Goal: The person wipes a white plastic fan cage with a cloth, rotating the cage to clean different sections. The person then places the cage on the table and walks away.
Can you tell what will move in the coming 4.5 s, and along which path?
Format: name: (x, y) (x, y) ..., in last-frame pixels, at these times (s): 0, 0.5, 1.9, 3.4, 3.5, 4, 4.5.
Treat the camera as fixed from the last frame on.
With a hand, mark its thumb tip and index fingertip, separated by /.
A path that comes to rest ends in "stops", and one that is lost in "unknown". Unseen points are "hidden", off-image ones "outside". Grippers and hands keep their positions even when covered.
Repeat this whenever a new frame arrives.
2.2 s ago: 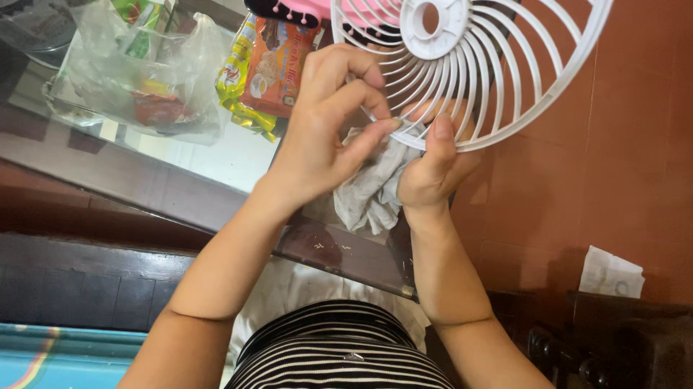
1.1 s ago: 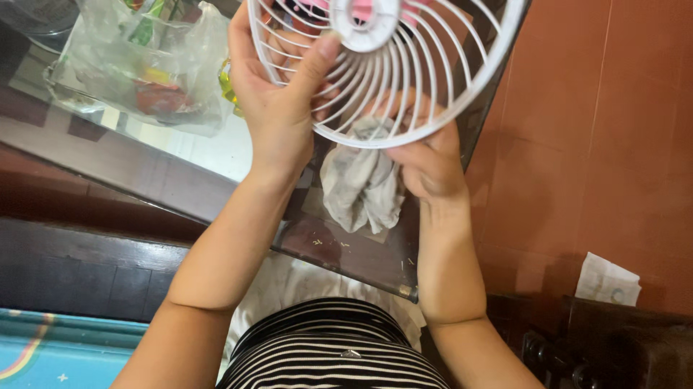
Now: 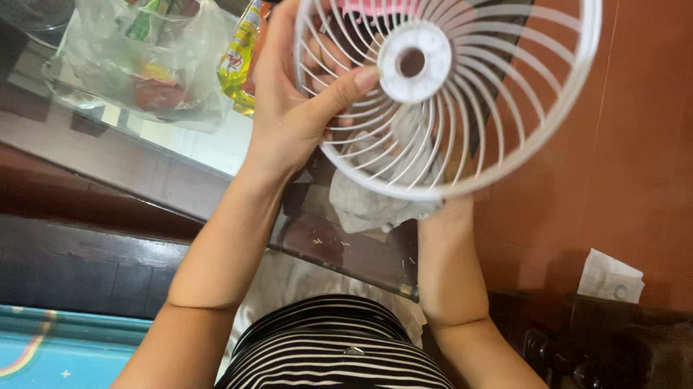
white plastic fan cage: (439, 65) (404, 61) (341, 49) (434, 57) (441, 68) (429, 69) (433, 66)
dirty white cloth: (384, 178) (398, 176) (378, 164) (375, 183) stops
left hand: (374, 75)/(335, 3) (341, 57)/(353, 44) (359, 77)/(374, 83) (354, 75)/(332, 10) (365, 83)/(344, 26) (360, 83)/(342, 18) (355, 74)/(326, 27)
right hand: (423, 100)/(421, 84) (460, 72)/(439, 70) (384, 118)/(396, 118) (387, 120)/(402, 90) (392, 120)/(408, 90) (396, 116)/(414, 88) (378, 125)/(393, 99)

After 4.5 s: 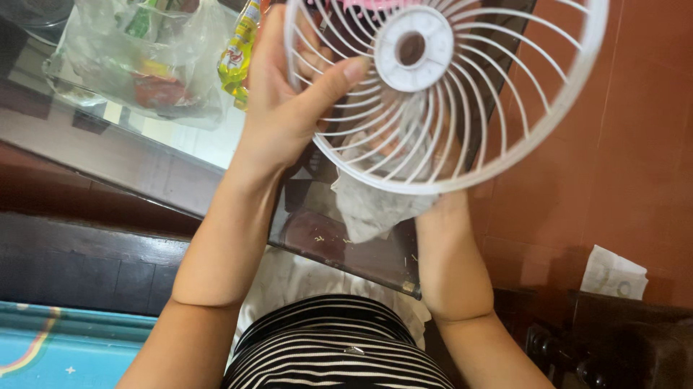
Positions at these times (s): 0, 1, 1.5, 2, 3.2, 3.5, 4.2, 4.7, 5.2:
white plastic fan cage: (439, 59) (433, 60) (447, 57) (442, 61) (451, 68) (397, 49) (421, 46) (454, 40) (398, 37)
dirty white cloth: (384, 182) (355, 197) (367, 192) (380, 180) (387, 180) (405, 156) (409, 160) (439, 158) (415, 168)
left hand: (359, 68)/(330, 22) (349, 49)/(346, 31) (357, 55)/(336, 14) (359, 65)/outside (382, 93)/(394, 90) (377, 83)/(395, 113) (530, 336)/(539, 333) (391, 150)/(369, 132) (392, 108)/(401, 88)
right hand: (383, 121)/(398, 94) (351, 151)/(363, 131) (383, 141)/(389, 126) (399, 110)/(404, 92) (449, 67)/(437, 44) (463, 62)/(445, 29) (491, 58)/(479, 38) (527, 73)/(515, 36) (465, 93)/(472, 98)

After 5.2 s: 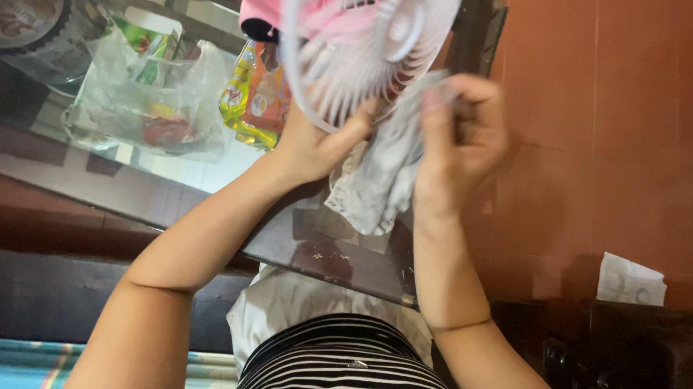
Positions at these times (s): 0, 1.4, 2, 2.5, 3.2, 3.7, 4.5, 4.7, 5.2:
white plastic fan cage: (368, 45) (401, 57) (327, 41) (351, 47) (388, 58) (391, 53) (437, 57) (435, 57) (420, 54)
dirty white cloth: (388, 162) (382, 175) (388, 167) (393, 174) (387, 146) (384, 141) (390, 165) (386, 164) (381, 160)
left hand: (369, 110)/(376, 91) (373, 124)/(398, 66) (341, 62)/(343, 37) (377, 74)/(373, 46) (378, 106)/(384, 69) (375, 111)/(379, 75) (371, 139)/(387, 101) (364, 135)/(390, 98) (377, 120)/(392, 77)
right hand: (433, 91)/(442, 95) (383, 103)/(404, 106) (427, 96)/(452, 70) (429, 156)/(439, 149) (415, 89)/(422, 65) (386, 105)/(370, 91) (398, 130)/(384, 120) (401, 117)/(388, 99) (387, 119)/(382, 109)

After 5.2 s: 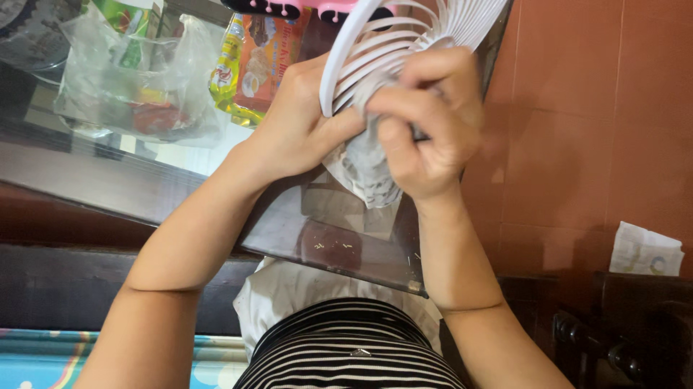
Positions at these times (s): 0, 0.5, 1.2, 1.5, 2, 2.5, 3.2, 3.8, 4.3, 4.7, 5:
white plastic fan cage: (409, 35) (410, 39) (387, 45) (385, 50) (389, 51) (391, 47) (381, 40) (422, 50) (409, 44) (417, 45) (421, 46)
dirty white cloth: (365, 151) (368, 154) (389, 146) (391, 149) (398, 151) (394, 151) (369, 169) (377, 184) (377, 174) (362, 190) (414, 151)
left hand: (368, 109)/(380, 61) (371, 107)/(380, 60) (369, 103)/(381, 58) (365, 100)/(372, 64) (368, 108)/(375, 71) (365, 107)/(376, 69) (356, 98)/(370, 52) (350, 120)/(383, 71) (357, 112)/(380, 54) (375, 118)/(385, 72) (383, 114)/(392, 73)
right hand: (376, 107)/(369, 96) (387, 107)/(383, 92) (436, 75)/(438, 47) (438, 63)/(436, 30) (446, 64)/(440, 40) (421, 80)/(408, 54) (374, 107)/(363, 76) (347, 117)/(378, 104) (366, 101)/(392, 86) (360, 111)/(367, 100) (466, 94)/(485, 67)

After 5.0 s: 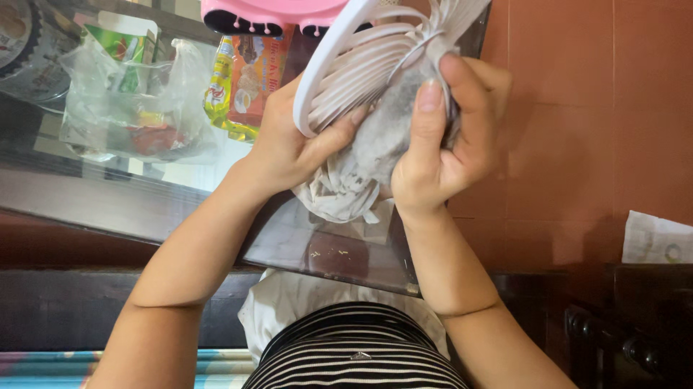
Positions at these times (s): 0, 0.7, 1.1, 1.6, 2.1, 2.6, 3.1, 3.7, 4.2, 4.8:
white plastic fan cage: (384, 49) (367, 55) (365, 54) (362, 51) (362, 39) (363, 41) (375, 35) (375, 35) (366, 41) (351, 47)
dirty white cloth: (368, 149) (349, 167) (346, 167) (342, 169) (340, 175) (343, 168) (345, 169) (352, 160) (358, 165) (371, 156)
left hand: (356, 118)/(360, 77) (348, 110)/(354, 70) (349, 110)/(355, 73) (341, 107)/(349, 73) (347, 113)/(353, 67) (339, 109)/(341, 62) (340, 112)/(343, 63) (339, 115)/(348, 77) (337, 117)/(348, 82) (339, 108)/(341, 79)
right hand: (428, 90)/(442, 63) (403, 71)/(407, 46) (401, 77)/(394, 53) (384, 87)/(376, 63) (361, 97)/(354, 63) (367, 102)/(357, 78) (358, 95)/(350, 72) (365, 95)/(355, 68) (384, 88)/(370, 70) (423, 79)/(426, 55)

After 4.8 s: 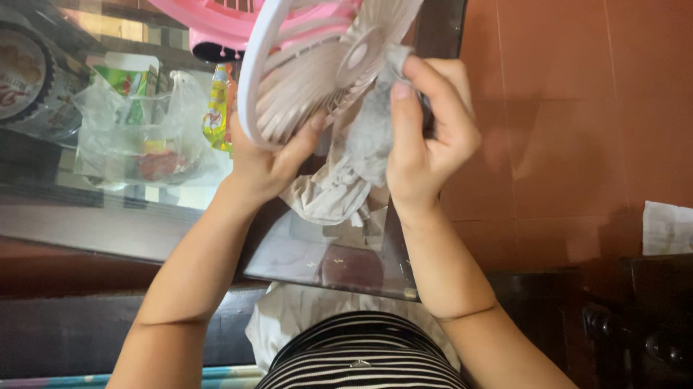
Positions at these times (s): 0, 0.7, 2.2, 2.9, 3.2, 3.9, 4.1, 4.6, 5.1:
white plastic fan cage: (327, 59) (340, 66) (341, 51) (278, 53) (286, 55) (298, 58) (321, 51) (339, 56) (354, 55)
dirty white cloth: (352, 162) (344, 164) (323, 199) (357, 151) (349, 155) (357, 162) (361, 162) (365, 166) (370, 167)
left hand: (321, 118)/(319, 90) (319, 112)/(326, 86) (338, 134)/(324, 119) (289, 108)/(286, 97) (295, 108)/(290, 90) (289, 104)/(271, 54) (287, 97)/(270, 56) (286, 94)/(275, 71) (295, 99)/(285, 83)
right hand: (396, 84)/(396, 62) (385, 85)/(382, 68) (279, 145)/(305, 117) (443, 46)/(416, 12) (412, 47)/(407, 18) (445, 60)/(428, 35) (456, 70)/(441, 42) (468, 88)/(447, 45) (478, 84)/(457, 34)

